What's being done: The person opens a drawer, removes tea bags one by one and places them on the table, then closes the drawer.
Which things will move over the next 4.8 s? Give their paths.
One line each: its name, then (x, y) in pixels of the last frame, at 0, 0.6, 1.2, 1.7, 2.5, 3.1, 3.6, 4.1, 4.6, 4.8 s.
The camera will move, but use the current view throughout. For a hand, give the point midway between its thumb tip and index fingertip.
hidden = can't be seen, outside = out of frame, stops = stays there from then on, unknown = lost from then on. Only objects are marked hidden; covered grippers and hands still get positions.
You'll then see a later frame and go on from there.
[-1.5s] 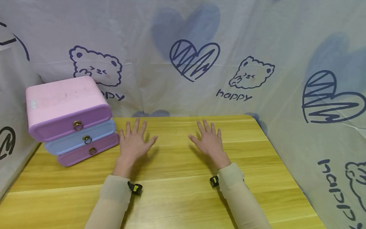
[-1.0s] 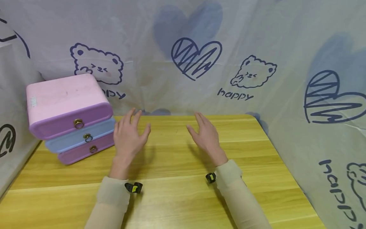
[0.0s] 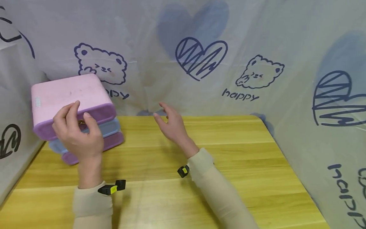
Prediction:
pink three-drawer storage box: (76, 111) (76, 111) (76, 114) (78, 115) (102, 115) (134, 112) (162, 112) (169, 110) stops
purple drawer with brass ring pull: (82, 118) (82, 118) (79, 122) (81, 123) (103, 124) (133, 121) (161, 120) (169, 118) stops
left hand: (86, 108) (48, 115) (48, 118) (51, 119) (74, 116) (110, 111) (139, 113) (143, 112) (138, 108) (139, 109)
right hand: (157, 109) (130, 107) (113, 101) (114, 103) (135, 109) (164, 113) (190, 112) (196, 110) stops

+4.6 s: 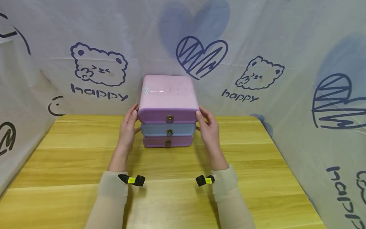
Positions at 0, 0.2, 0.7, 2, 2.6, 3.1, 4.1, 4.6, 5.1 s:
right hand: (197, 109) (197, 110) (191, 109) (167, 122) (167, 122) (167, 120) (166, 120) (167, 121) (167, 124)

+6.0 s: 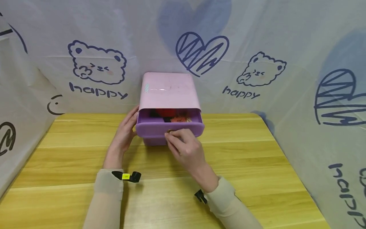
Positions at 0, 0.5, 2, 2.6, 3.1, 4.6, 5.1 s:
purple drawer with brass ring pull: (170, 127) (170, 133) (170, 139) stops
salmon and black tea bag packet: (178, 119) (178, 119) (178, 119) (178, 119) (178, 119) (169, 132) (168, 131)
right hand: (167, 136) (167, 143) (166, 153) (177, 146) (179, 128) (172, 130) (169, 134)

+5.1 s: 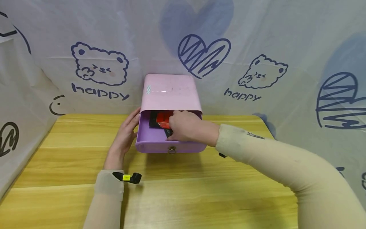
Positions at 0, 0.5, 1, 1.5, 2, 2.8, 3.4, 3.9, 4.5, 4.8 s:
salmon and black tea bag packet: (170, 133) (170, 133) (171, 132) (172, 132) (173, 131) (174, 128) (177, 127) (179, 126) (182, 126) (183, 124)
right hand: (171, 135) (173, 136) (173, 135) (174, 133) (175, 132) (173, 131) (178, 130) (179, 128) (179, 127) (180, 125)

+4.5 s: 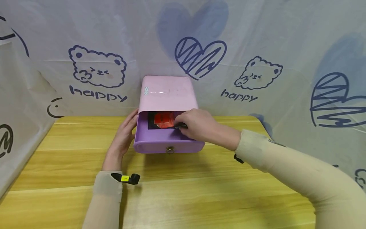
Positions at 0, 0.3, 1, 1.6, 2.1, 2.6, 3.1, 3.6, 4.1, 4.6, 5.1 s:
salmon and black tea bag packet: (180, 126) (180, 125) (185, 126) (187, 126) (191, 124) (196, 120) (202, 119) (207, 119) (212, 120) stops
right hand: (176, 127) (177, 126) (182, 127) (186, 126) (192, 124) (198, 123) (203, 121) (208, 121) (211, 121) stops

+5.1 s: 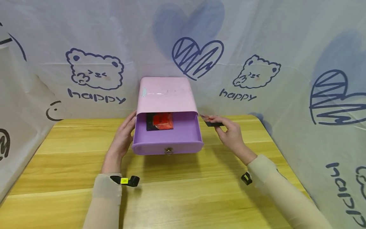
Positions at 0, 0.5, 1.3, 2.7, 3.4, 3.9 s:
salmon and black tea bag packet: (211, 121) (209, 125) (208, 130) stops
right hand: (210, 123) (208, 126) (206, 130) stops

